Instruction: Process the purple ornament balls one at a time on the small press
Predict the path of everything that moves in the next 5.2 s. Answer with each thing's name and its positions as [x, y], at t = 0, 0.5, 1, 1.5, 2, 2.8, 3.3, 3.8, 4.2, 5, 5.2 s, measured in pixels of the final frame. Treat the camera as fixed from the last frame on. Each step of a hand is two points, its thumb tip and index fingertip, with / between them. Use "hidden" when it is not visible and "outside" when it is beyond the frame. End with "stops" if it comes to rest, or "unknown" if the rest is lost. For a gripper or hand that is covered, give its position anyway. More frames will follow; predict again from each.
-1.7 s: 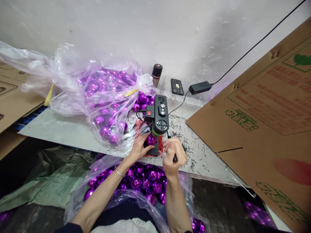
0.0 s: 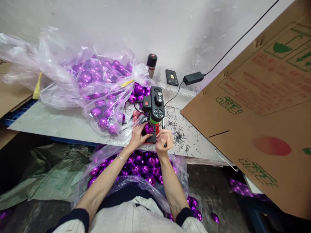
purple ornament ball: [149, 129] [145, 162] hidden hidden hidden hidden hidden hidden hidden hidden hidden
purple ornament ball: hidden hidden hidden [132, 98] [128, 104] [142, 126] [147, 127] stops
black press lever: [165, 140] [171, 134] [169, 136] [168, 136] [169, 136] [172, 132] [171, 134] [166, 138] [164, 140] [162, 140] [173, 132]
left hand: [152, 133]/[148, 123] [146, 169]/[146, 154] [147, 160]/[146, 152] [134, 100]/[131, 97] [131, 104]/[126, 99] [148, 127]/[141, 121] [150, 132]/[146, 122] stops
right hand: [165, 135]/[158, 140] [171, 126]/[162, 135] [168, 128]/[161, 137] [167, 129]/[161, 138] [167, 128]/[161, 137] [170, 122]/[166, 135] [169, 124]/[164, 135] [164, 132]/[158, 139] [163, 136]/[157, 140] [161, 137]/[156, 141] [170, 123]/[164, 133]

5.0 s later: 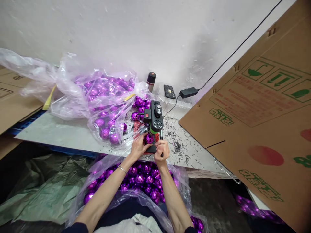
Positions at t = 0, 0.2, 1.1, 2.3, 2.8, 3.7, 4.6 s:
purple ornament ball: [136, 116] [136, 116] [136, 117] [150, 139] [149, 139] [149, 139] hidden
black press lever: [162, 150] [172, 142] [168, 145] [172, 143] [164, 149] [172, 141] [170, 145]
left hand: [150, 144]/[147, 134] [150, 144]/[148, 134] [140, 115]/[137, 115] [151, 143]/[147, 135] [150, 144]/[147, 135] [151, 144]/[147, 134] [136, 155]/[141, 150]
right hand: [161, 147]/[156, 152] [169, 134]/[163, 143] [167, 138]/[161, 147] [169, 134]/[165, 145] [164, 145]/[157, 150] [171, 132]/[164, 142] [168, 136]/[162, 145]

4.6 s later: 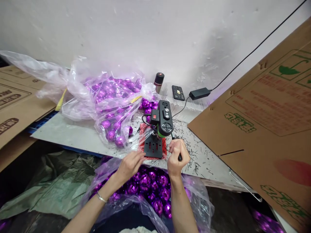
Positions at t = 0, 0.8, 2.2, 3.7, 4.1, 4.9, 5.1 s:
purple ornament ball: hidden [131, 134] [133, 161] [152, 141] [154, 143] stops
black press lever: [178, 153] [178, 153] [176, 148] [176, 148] [176, 148] [175, 156] [172, 158]
left hand: [142, 159]/[147, 154] [134, 132]/[131, 128] [130, 158]/[134, 158] [155, 145]/[151, 136] [157, 148]/[153, 137] stops

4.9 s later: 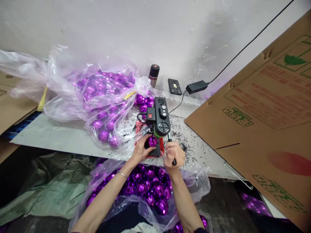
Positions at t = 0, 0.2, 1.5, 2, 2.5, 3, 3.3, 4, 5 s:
purple ornament ball: [152, 142] [152, 142] [151, 149] hidden hidden hidden hidden hidden hidden
purple ornament ball: hidden hidden hidden hidden hidden [141, 137] [147, 138] [152, 141] [152, 141]
black press lever: [173, 156] [170, 157] [177, 154] [175, 155] [177, 153] [177, 153] [177, 154] [170, 157] [165, 157]
left hand: [155, 146]/[151, 135] [154, 146]/[151, 135] [149, 156]/[147, 143] unknown
right hand: [170, 149]/[165, 156] [169, 153]/[163, 157] [175, 144]/[168, 154] [173, 146]/[166, 156] [175, 144]/[167, 154] [175, 143]/[168, 153] [175, 144]/[168, 153] [169, 151]/[162, 156] [165, 154]/[160, 158]

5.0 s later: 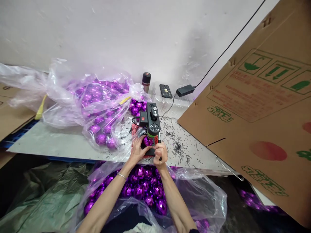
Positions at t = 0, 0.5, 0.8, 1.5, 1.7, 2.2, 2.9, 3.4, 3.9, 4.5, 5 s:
purple ornament ball: [148, 141] [145, 156] hidden hidden hidden hidden hidden hidden hidden hidden hidden
purple ornament ball: hidden hidden hidden [130, 129] [130, 135] [143, 139] [148, 142] [148, 142] [148, 142] [147, 144] hidden
black press lever: [160, 153] [168, 147] [167, 149] [167, 149] [167, 148] [170, 145] [166, 151] [163, 152] [163, 153] [170, 145] [167, 150]
left hand: [150, 144]/[146, 136] [147, 160]/[143, 147] [138, 126]/[140, 125] [130, 125]/[132, 125] [130, 134]/[132, 134] [147, 142]/[142, 134] [150, 145]/[146, 136] [151, 146]/[146, 136] [150, 145]/[146, 136] [150, 149]/[147, 140] [136, 123]/[136, 120]
right hand: [159, 151]/[155, 154] [167, 138]/[161, 148] [165, 141]/[159, 150] [165, 141]/[159, 150] [165, 140]/[160, 150] [167, 136]/[162, 147] [164, 144]/[158, 151] [162, 149]/[156, 153] [162, 150]/[156, 154] [168, 136]/[162, 147] [165, 142]/[158, 150]

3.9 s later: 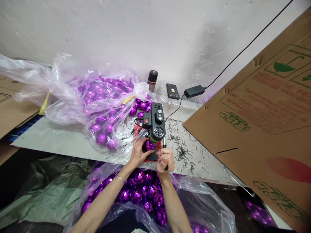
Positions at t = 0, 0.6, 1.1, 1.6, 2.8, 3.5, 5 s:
purple ornament ball: [133, 111] [133, 111] [133, 111] hidden [150, 144] [150, 145] hidden
black press lever: [166, 161] [175, 155] [170, 160] [169, 160] [175, 157] [166, 161] [170, 159]
left hand: [152, 149]/[148, 139] [151, 154]/[149, 143] [138, 124]/[139, 121] unknown
right hand: [165, 158]/[158, 161] [173, 145]/[165, 156] [168, 151]/[160, 159] [168, 151]/[161, 161] [171, 145]/[165, 156] [165, 157]/[157, 160] [169, 150]/[161, 159]

